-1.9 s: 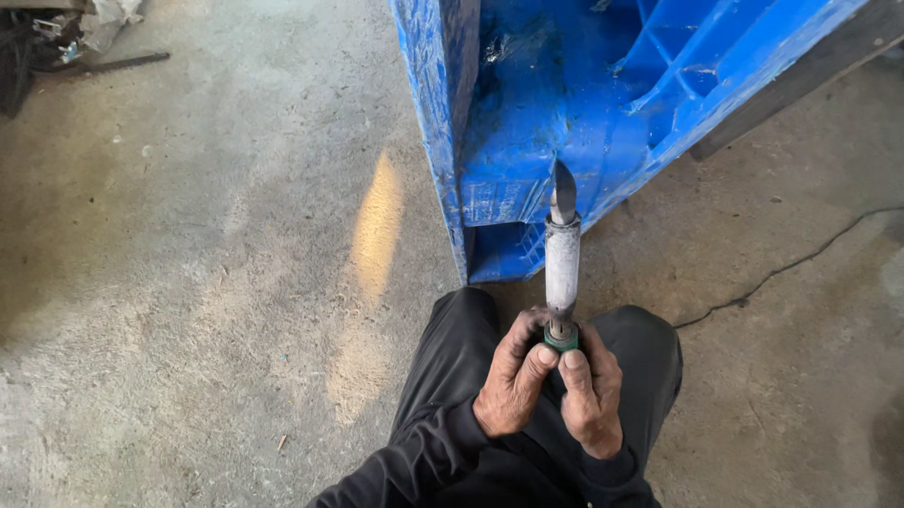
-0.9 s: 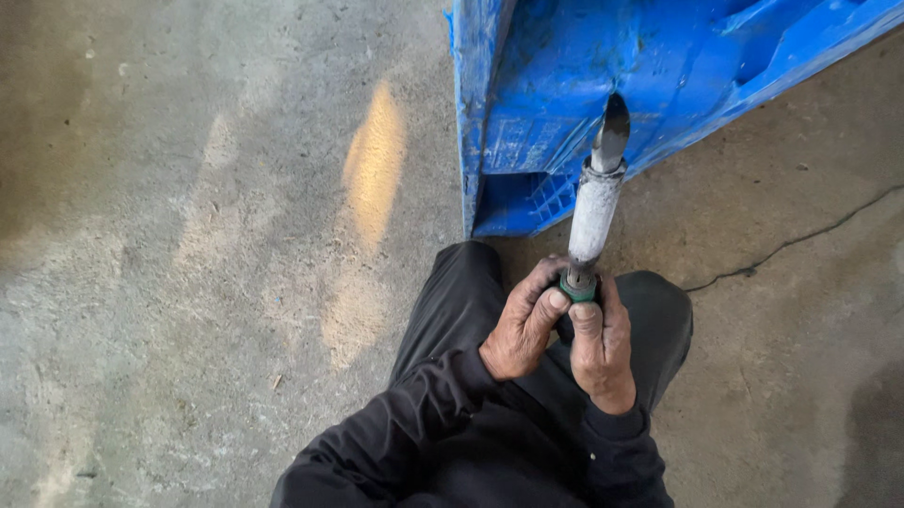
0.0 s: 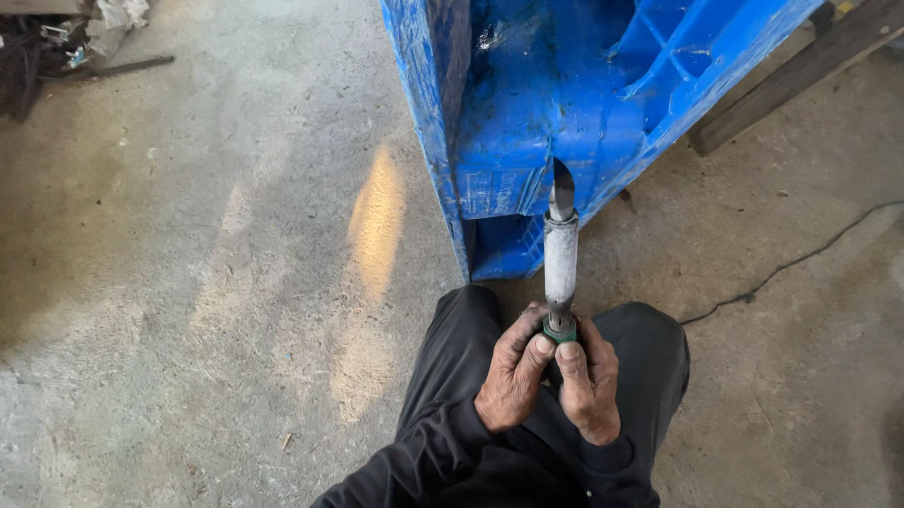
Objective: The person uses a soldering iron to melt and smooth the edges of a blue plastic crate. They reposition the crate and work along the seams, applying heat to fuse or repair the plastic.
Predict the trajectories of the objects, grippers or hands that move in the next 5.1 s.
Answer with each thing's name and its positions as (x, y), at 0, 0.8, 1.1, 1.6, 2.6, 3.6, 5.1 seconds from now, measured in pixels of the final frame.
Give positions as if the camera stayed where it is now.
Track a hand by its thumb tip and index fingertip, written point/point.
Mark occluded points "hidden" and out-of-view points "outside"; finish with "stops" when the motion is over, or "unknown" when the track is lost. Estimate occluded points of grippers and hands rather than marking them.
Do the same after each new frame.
soldering iron with green handle: (559, 286) (551, 282) (549, 283) (546, 283) (545, 283) (554, 298) (540, 287)
left hand: (551, 340)/(570, 325) (537, 328)/(563, 313) (535, 324)/(559, 308) (529, 321)/(554, 303) (526, 316)/(552, 302) (545, 343)/(562, 325) (524, 321)/(549, 304)
right hand: (570, 343)/(548, 320) (559, 337)/(545, 310) (552, 333)/(544, 304) (547, 330)/(536, 303) (543, 328)/(535, 304) (563, 345)/(544, 326) (537, 331)/(533, 301)

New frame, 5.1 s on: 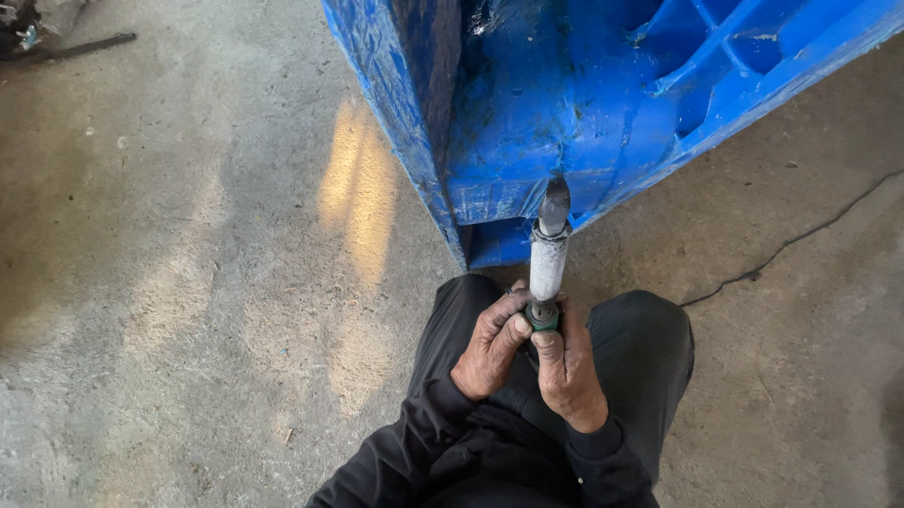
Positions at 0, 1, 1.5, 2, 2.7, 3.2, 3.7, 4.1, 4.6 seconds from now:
soldering iron with green handle: (545, 284) (557, 296) (548, 290) (542, 277) (590, 258) (585, 243) (546, 220) (551, 231) (561, 227)
large blue plastic crate: (554, 110) (554, 110) (554, 110) (554, 110) (545, 146) (526, 170) (530, 147) (561, 161) (561, 161)
left hand: (528, 322)/(554, 301) (542, 340)/(568, 325) (536, 333)/(563, 316) (503, 298)/(490, 277) (472, 206)/(441, 156) (469, 199)/(447, 175) (479, 186)/(449, 154) (532, 309)/(504, 257) (541, 293)/(576, 269)
right hand: (543, 332)/(537, 296) (558, 342)/(549, 307) (555, 339)/(540, 309) (540, 325)/(535, 303) (598, 314)/(580, 299) (590, 300)/(578, 276) (543, 281)/(530, 258) (552, 288)/(548, 266) (562, 283)/(552, 240)

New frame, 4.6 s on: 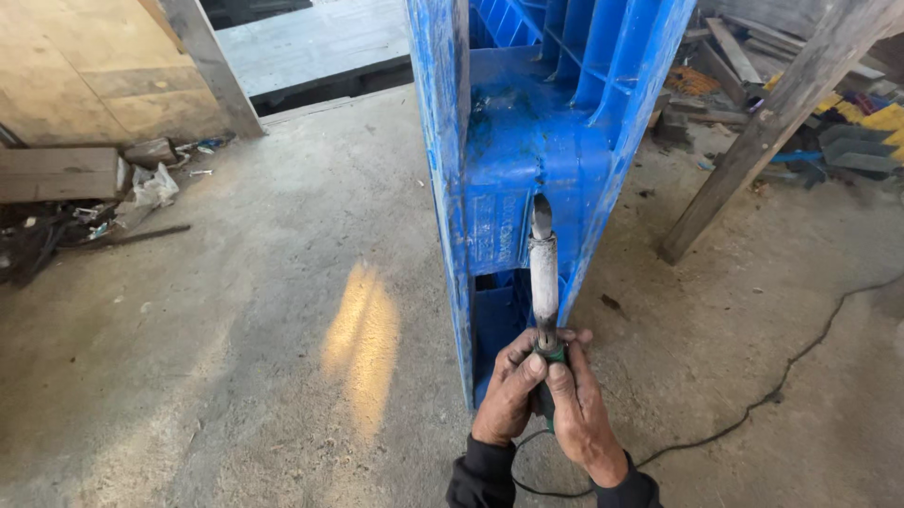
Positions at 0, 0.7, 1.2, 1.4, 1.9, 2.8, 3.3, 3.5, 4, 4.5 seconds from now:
soldering iron with green handle: (545, 306) (553, 320) (542, 317) (549, 319) (547, 312) (549, 318) (560, 316) (563, 312) (555, 313) (550, 313)
left hand: (538, 353)/(567, 342) (548, 365)/(570, 351) (539, 362)/(557, 348) (542, 363)/(560, 348) (546, 371)/(578, 343) (541, 366)/(577, 347) (554, 364)/(586, 352) (552, 365)/(585, 352) (547, 361)/(578, 353) (546, 359)/(579, 353)
right hand: (558, 361)/(543, 334) (564, 379)/(550, 365) (556, 377)/(541, 364) (559, 375)/(544, 369) (562, 370)/(538, 344) (564, 377)/(555, 352) (573, 386)/(564, 361) (572, 386)/(570, 353) (566, 381)/(559, 354) (566, 382)/(554, 352)

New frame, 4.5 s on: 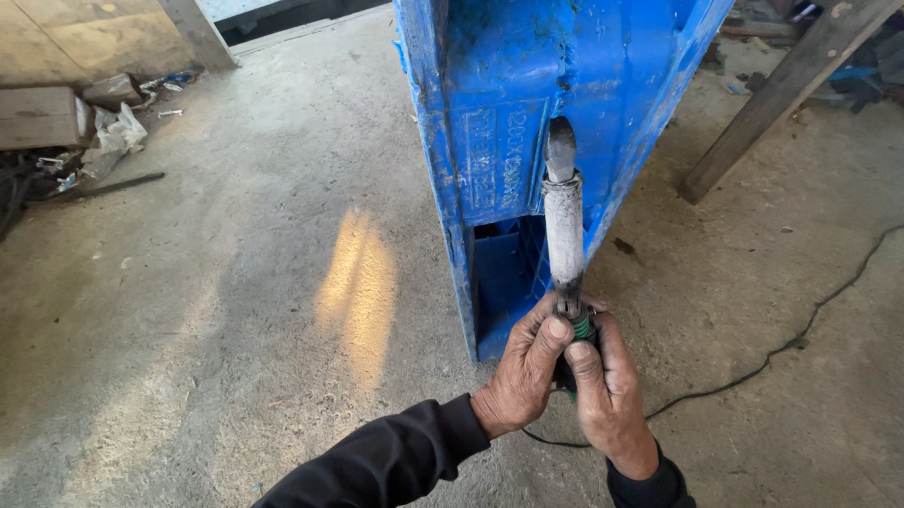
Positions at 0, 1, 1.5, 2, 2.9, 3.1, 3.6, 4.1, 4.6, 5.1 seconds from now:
soldering iron with green handle: (565, 262) (568, 272) (564, 269) (565, 267) (565, 267) (571, 284) (568, 278) (564, 270) (564, 268) (578, 285)
left hand: (561, 319)/(599, 309) (564, 326)/(598, 318) (556, 320)/(597, 308) (554, 318)/(595, 307) (557, 323)/(593, 315) (560, 338)/(596, 329) (557, 329)/(595, 319) (550, 319)/(591, 310) (548, 320)/(591, 307) (564, 339)/(601, 322)
right hand: (582, 342)/(568, 306) (583, 346)/(566, 315) (576, 341)/(559, 318) (574, 341)/(559, 311) (575, 346)/(564, 319) (584, 357)/(568, 334) (578, 349)/(563, 320) (569, 343)/(559, 308) (569, 341)/(557, 304) (584, 356)/(566, 327)

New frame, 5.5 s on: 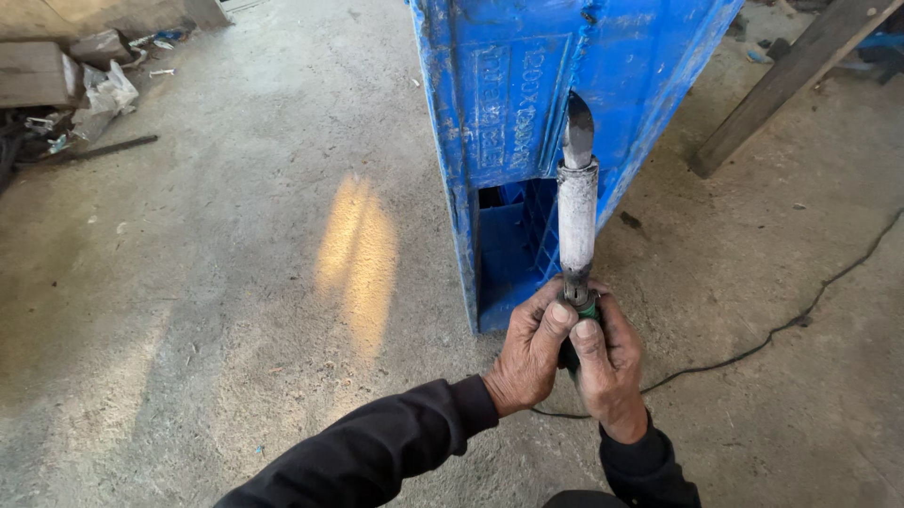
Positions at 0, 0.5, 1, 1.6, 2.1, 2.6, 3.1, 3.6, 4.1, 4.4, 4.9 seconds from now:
soldering iron with green handle: (576, 248) (555, 234) (558, 233) (557, 244) (562, 244) (571, 259) (569, 258) (557, 249) (562, 256) (559, 249) (557, 247)
left hand: (566, 304)/(605, 295) (540, 275)/(582, 263) (540, 275)/(584, 259) (544, 289)/(588, 275) (545, 285)/(589, 276) (555, 303)/(595, 293) (552, 302)/(596, 291) (540, 294)/(582, 277) (553, 327)/(592, 300) (550, 311)/(589, 294) (547, 309)/(586, 293)
right hand: (586, 322)/(567, 299) (556, 291)/(544, 254) (557, 292)/(549, 250) (562, 307)/(545, 273) (564, 307)/(550, 272) (578, 322)/(557, 303) (576, 321)/(553, 306) (561, 310)/(544, 275) (575, 331)/(556, 294) (570, 320)/(553, 286) (565, 318)/(552, 281)

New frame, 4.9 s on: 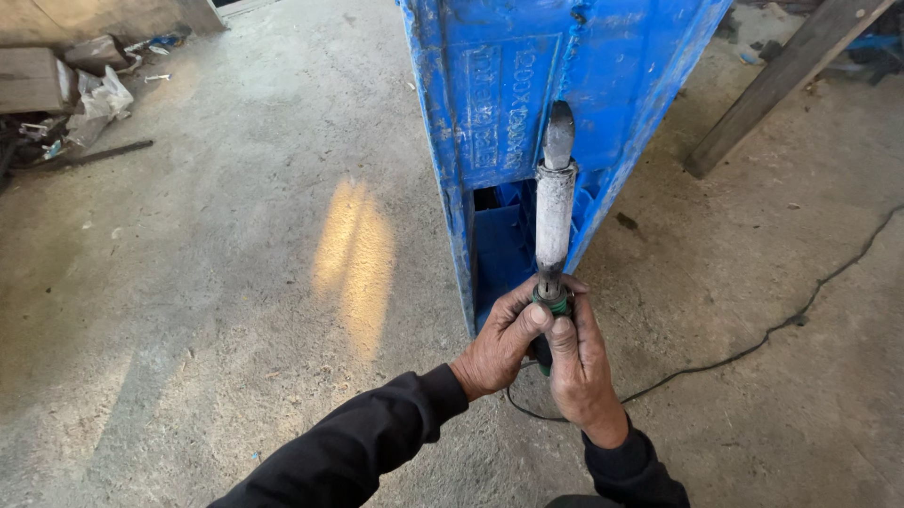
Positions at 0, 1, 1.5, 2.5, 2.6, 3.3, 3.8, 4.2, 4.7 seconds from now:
soldering iron with green handle: (552, 247) (551, 247) (576, 263) (594, 268) (592, 266) (595, 250) (601, 241) (613, 236) (634, 239)
left hand: (542, 309)/(581, 293) (537, 304)/(579, 292) (583, 338)/(593, 308) (611, 335)/(595, 330) (606, 331)/(591, 330) (603, 319)/(596, 309) (614, 315)/(604, 302) (624, 310)/(614, 298) (655, 326)/(640, 309)
right hand: (561, 317)/(547, 281) (560, 315)/(544, 278) (599, 340)/(568, 317) (648, 354)/(584, 363) (634, 368)/(587, 342) (594, 370)/(595, 341) (602, 367)/(602, 337) (617, 369)/(617, 327) (649, 397)/(647, 338)

